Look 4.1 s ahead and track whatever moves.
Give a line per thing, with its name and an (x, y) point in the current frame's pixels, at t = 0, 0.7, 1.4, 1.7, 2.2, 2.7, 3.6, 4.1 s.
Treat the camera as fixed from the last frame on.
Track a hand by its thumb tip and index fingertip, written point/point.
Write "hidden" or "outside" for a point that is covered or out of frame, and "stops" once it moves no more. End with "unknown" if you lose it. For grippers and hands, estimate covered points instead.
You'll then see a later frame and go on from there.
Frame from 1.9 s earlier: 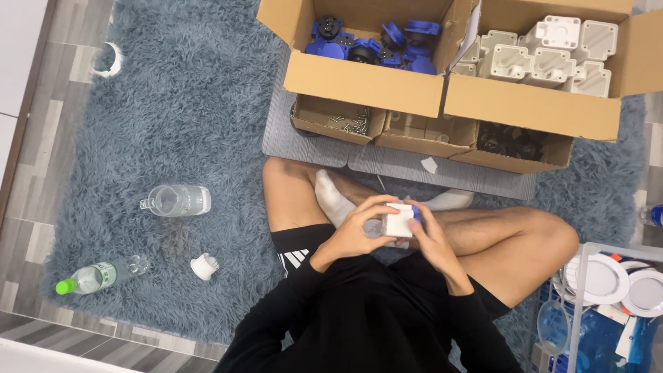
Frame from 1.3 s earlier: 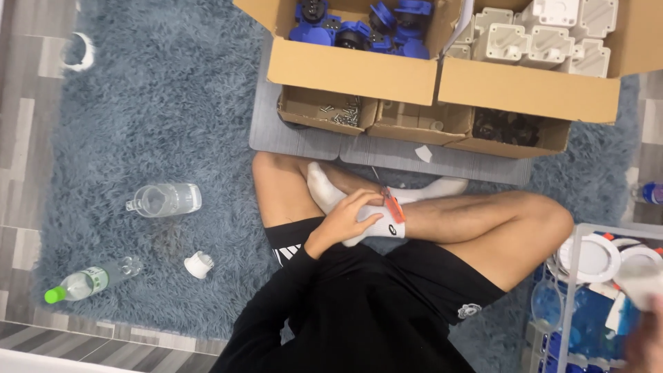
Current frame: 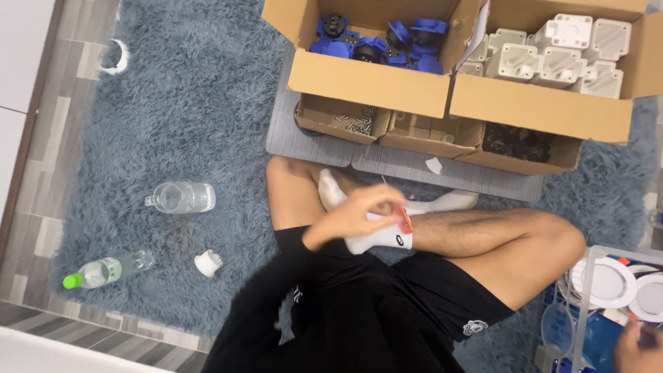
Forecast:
blue socket with black back: (369, 51) (361, 41) (377, 12) (366, 80) (387, 190) (381, 215) (392, 178) (394, 174)
left hand: (396, 221)/(404, 204) (363, 45)/(350, 15) (368, 31)/outside (371, 101)/(384, 58) (399, 211)/(397, 174) (380, 235)/(388, 198) (405, 195)/(395, 166) (403, 195)/(394, 164)
right hand: (636, 317)/(646, 322) (543, 208)/(554, 207) (585, 229)/(560, 226) (582, 236)/(577, 245) (502, 172)/(503, 147) (502, 142)/(502, 146) (506, 153)/(519, 137) (517, 143)/(517, 132)

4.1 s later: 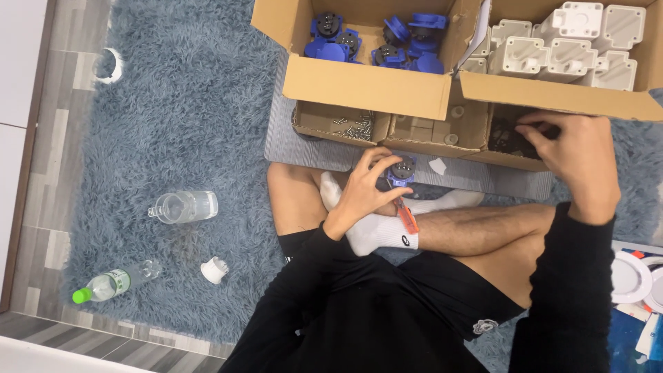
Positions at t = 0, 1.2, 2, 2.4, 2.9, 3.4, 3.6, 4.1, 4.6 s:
black rubber gasket: hidden (407, 204) (398, 176) stops
left hand: (411, 192)/(400, 160) (391, 207)/(398, 210) (386, 186)/(391, 186) (387, 177)/(393, 177) (387, 174)/(392, 174) (387, 180)/(390, 178) (386, 181)/(389, 181) (393, 192)/(387, 184) (397, 193)/(390, 164)
right hand: (528, 134)/(528, 122) (417, 203)/(423, 187) (409, 190)/(411, 189) (409, 180)/(410, 179) (410, 175)/(410, 175) (405, 178)/(406, 176) (407, 180)/(406, 179) stops

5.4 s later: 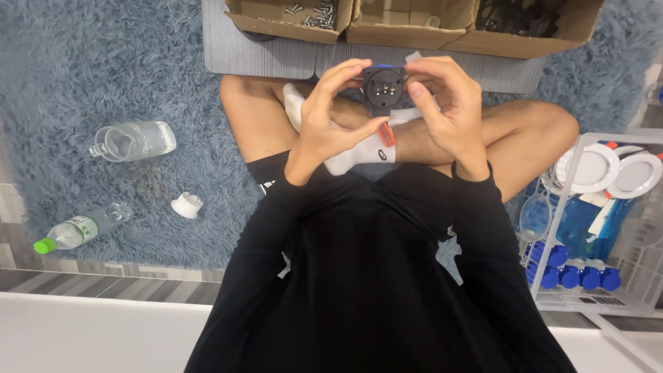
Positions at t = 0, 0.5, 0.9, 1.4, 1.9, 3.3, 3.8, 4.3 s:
blue socket with black back: (384, 88) (387, 96) (378, 103) (370, 110) (370, 110) (390, 120) (357, 117) (351, 122)
black rubber gasket: (384, 90) (386, 100) (378, 103) (373, 110) (372, 111) hidden hidden hidden
white plastic housing: outside outside outside outside (575, 34) (394, 118) (360, 109) (358, 112)
left hand: (385, 118)/(360, 64) (384, 119)/(370, 79) (377, 135)/(358, 81) (351, 109)/(359, 92) (355, 103)/(374, 85) (393, 147)/(396, 97) (374, 126)/(368, 82) (371, 125)/(365, 94)
right hand: (410, 89)/(410, 69) (405, 88)/(410, 79) outside outside (612, 2)/outside (390, 138)/(392, 95) (369, 141)/(368, 82) (407, 1)/(420, 28)

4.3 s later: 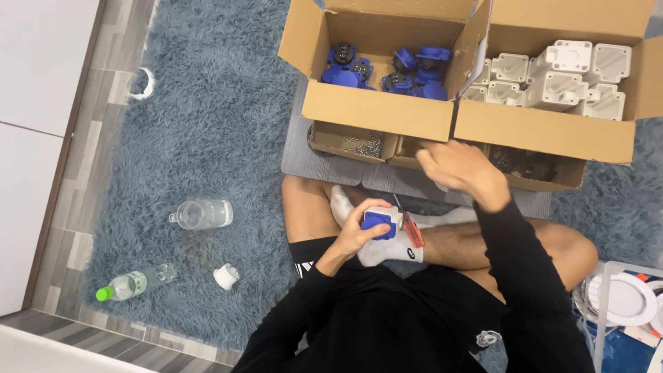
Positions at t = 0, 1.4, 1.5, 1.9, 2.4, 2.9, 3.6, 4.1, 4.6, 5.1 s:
blue socket with black back: (378, 225) (380, 228) (377, 227) (376, 222) (376, 224) (376, 227) (391, 240) (389, 200) (406, 184) (408, 179)
white plastic housing: (384, 219) (386, 222) (384, 220) (383, 218) (382, 219) (381, 221) (390, 227) (387, 202) (403, 186) (404, 180)
small white gland nut: hidden hidden (434, 153) (413, 219) (400, 223) (398, 224) (407, 226) hidden hidden hidden
orange-handled screwdriver: (410, 228) (410, 228) (410, 228) (410, 228) (410, 228) (410, 228) (410, 228) (409, 227) (425, 224) (496, 239)
left hand: (394, 230)/(391, 206) (393, 227)/(392, 206) (390, 225)/(390, 206) (384, 218)/(386, 203) (385, 220)/(385, 205) (386, 226)/(385, 207) (406, 247)/(394, 217) (403, 221)/(385, 183) (416, 205)/(402, 165) (416, 202)/(394, 165)
right hand: (423, 153)/(434, 167) (423, 152)/(421, 149) (435, 163)/(429, 149) (413, 228)/(417, 222) (399, 233)/(400, 225) (399, 232)/(399, 226) (405, 225)/(399, 224) (392, 255)/(397, 232) (427, 235)/(419, 227) (516, 246)/(519, 232)

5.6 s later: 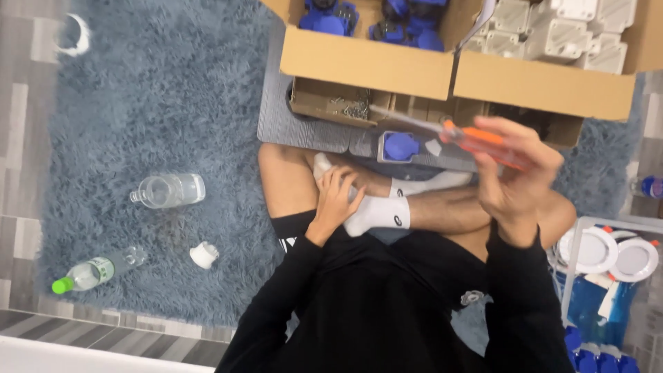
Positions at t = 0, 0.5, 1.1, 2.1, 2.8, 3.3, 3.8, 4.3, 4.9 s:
orange-handled screwdriver: (466, 137) (394, 98) (431, 137) (501, 179) (507, 185) (515, 180) (531, 120) (495, 104) (481, 103)
small metal screw: hidden hidden (367, 96) (361, 118) (360, 133) (369, 153) (425, 144) (418, 132) (412, 136)
left hand: (363, 187)/(355, 174) (367, 184)/(359, 182) (362, 180)/(358, 170) (359, 125)/(362, 109) (353, 140)/(350, 129) (364, 157)/(360, 151) (409, 167)/(400, 144) (407, 155)/(399, 136) (403, 151)/(397, 134)
right hand: (473, 151)/(496, 134) (400, 124)/(417, 114) (431, 138)/(454, 129) (502, 166)/(531, 162) (512, 172)/(536, 164) (512, 159)/(554, 139) (534, 95)/(612, 67) (474, 91)/(520, 46) (424, 81)/(478, 21)

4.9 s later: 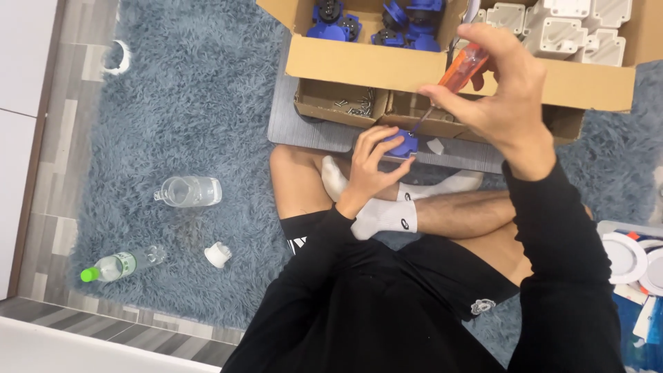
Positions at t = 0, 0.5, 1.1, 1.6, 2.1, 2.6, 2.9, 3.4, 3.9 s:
orange-handled screwdriver: (453, 81) (446, 92) (445, 89) (447, 96) (449, 90) (444, 96) (445, 90) stops
right hand: (421, 85)/(463, 28) (435, 98)/(439, 43) (421, 85)/(448, 40) (463, 111)/(448, 33) (420, 85)/(451, 44) (459, 116)/(440, 37) (428, 100)/(445, 48) (450, 110)/(433, 27) (416, 91)/(443, 44)

